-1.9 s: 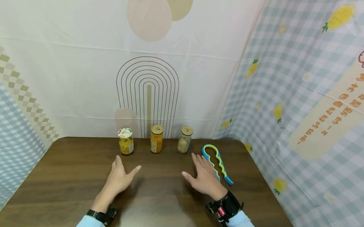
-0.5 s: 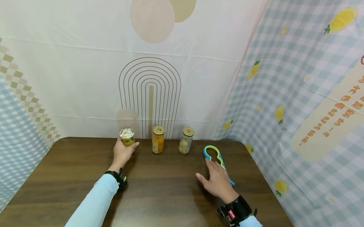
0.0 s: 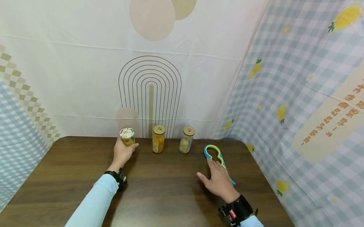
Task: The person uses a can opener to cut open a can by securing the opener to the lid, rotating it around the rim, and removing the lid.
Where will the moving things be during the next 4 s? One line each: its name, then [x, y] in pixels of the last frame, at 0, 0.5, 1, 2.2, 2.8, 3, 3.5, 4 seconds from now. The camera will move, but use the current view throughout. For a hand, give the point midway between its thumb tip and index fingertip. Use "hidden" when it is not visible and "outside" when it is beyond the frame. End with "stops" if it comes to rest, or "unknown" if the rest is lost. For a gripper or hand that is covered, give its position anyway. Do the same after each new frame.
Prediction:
glass jar of yellow fruit: [128, 142] [128, 143] [128, 145] [134, 172] [138, 174] [139, 175] [145, 174] [155, 175]
white jar lid with colorful print: [127, 132] [126, 133] [127, 135] [134, 160] [138, 163] [139, 163] [145, 163] [158, 163]
blue and green jar opener: [217, 160] [217, 160] [216, 162] [217, 162] [216, 164] [218, 164] [226, 153] [194, 150]
left hand: [133, 140] [133, 143] [133, 145] [140, 168] [145, 171] [146, 171] [151, 171] [161, 172]
right hand: [204, 165] [214, 169] [217, 173] [218, 175] [220, 175] [223, 174] [229, 167] [201, 167]

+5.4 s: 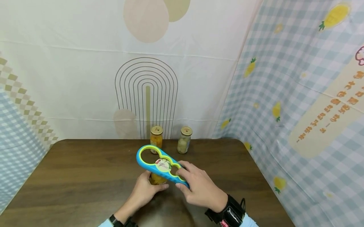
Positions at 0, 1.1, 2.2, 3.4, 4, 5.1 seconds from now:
white jar lid with colorful print: [163, 166] [163, 163] [163, 165] [163, 170] [163, 170] [180, 157]
blue and green jar opener: [162, 166] [162, 163] [161, 164] [161, 170] [161, 170] [179, 156]
left hand: [165, 177] [163, 172] [163, 175] [166, 179] [165, 179] [158, 180]
right hand: [177, 179] [172, 168] [174, 169] [176, 172] [176, 172] [191, 161]

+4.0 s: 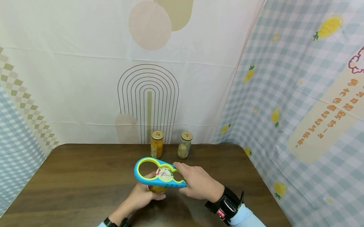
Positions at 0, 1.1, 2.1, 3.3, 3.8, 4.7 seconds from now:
glass jar of yellow fruit: [158, 188] [153, 183] [144, 184] [129, 174] [129, 163] [127, 148]
white jar lid with colorful print: [164, 175] [181, 161] [183, 164] stops
blue and green jar opener: [162, 174] [179, 161] [182, 163] stops
left hand: [166, 183] [159, 184] [152, 185] [135, 174] [134, 165] [132, 151]
right hand: [177, 176] [192, 165] [195, 167] stops

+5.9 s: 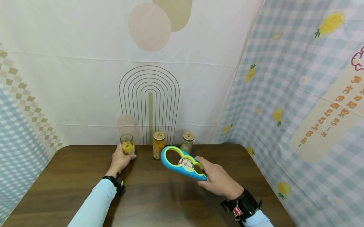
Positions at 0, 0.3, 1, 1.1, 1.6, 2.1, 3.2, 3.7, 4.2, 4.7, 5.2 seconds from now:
white jar lid with colorful print: [187, 165] [185, 165] [184, 165] [184, 165] [184, 166] [187, 167] [185, 167] [182, 168] [178, 176] stops
blue and green jar opener: [185, 164] [184, 163] [183, 164] [183, 164] [183, 165] [185, 166] [183, 166] [180, 167] [176, 175] stops
left hand: [132, 149] [131, 149] [134, 169] [136, 172] [138, 181] [140, 182] [142, 179] [160, 179] [179, 177] [177, 174] [177, 174]
right hand: [196, 169] [195, 169] [194, 170] [194, 169] [194, 170] [195, 171] [195, 171] [192, 172] [189, 178] [186, 180] [185, 179]

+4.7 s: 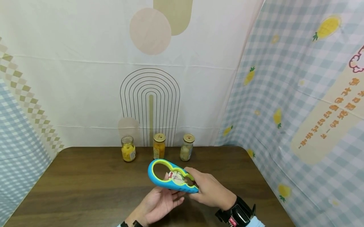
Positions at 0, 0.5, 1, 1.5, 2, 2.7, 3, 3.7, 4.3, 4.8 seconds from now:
white jar lid with colorful print: [177, 178] [176, 178] [175, 178] [174, 179] [172, 183] [166, 190] [158, 195] [148, 195] [134, 198] [128, 198]
blue and green jar opener: [175, 177] [174, 177] [173, 177] [175, 177] [177, 174] [183, 168] [184, 167] [183, 167] stops
left hand: [177, 175] [177, 175] [176, 176] [177, 178] [174, 181] [171, 190] [164, 196] [153, 196] [138, 200] [131, 201]
right hand: [187, 181] [185, 181] [185, 181] [185, 180] [186, 179] [190, 174] [193, 173] [191, 172] [189, 173] [187, 174]

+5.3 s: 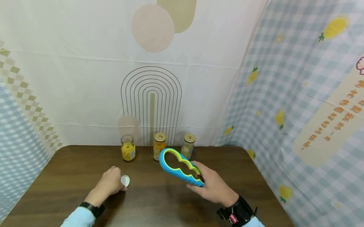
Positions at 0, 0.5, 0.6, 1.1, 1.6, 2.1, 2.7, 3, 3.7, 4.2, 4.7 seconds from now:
white jar lid with colorful print: [124, 181] [123, 170] stops
left hand: [126, 184] [125, 171] [125, 172] [125, 172] [125, 173] [125, 171] [125, 171] [130, 176] [135, 189] [137, 188] [141, 189]

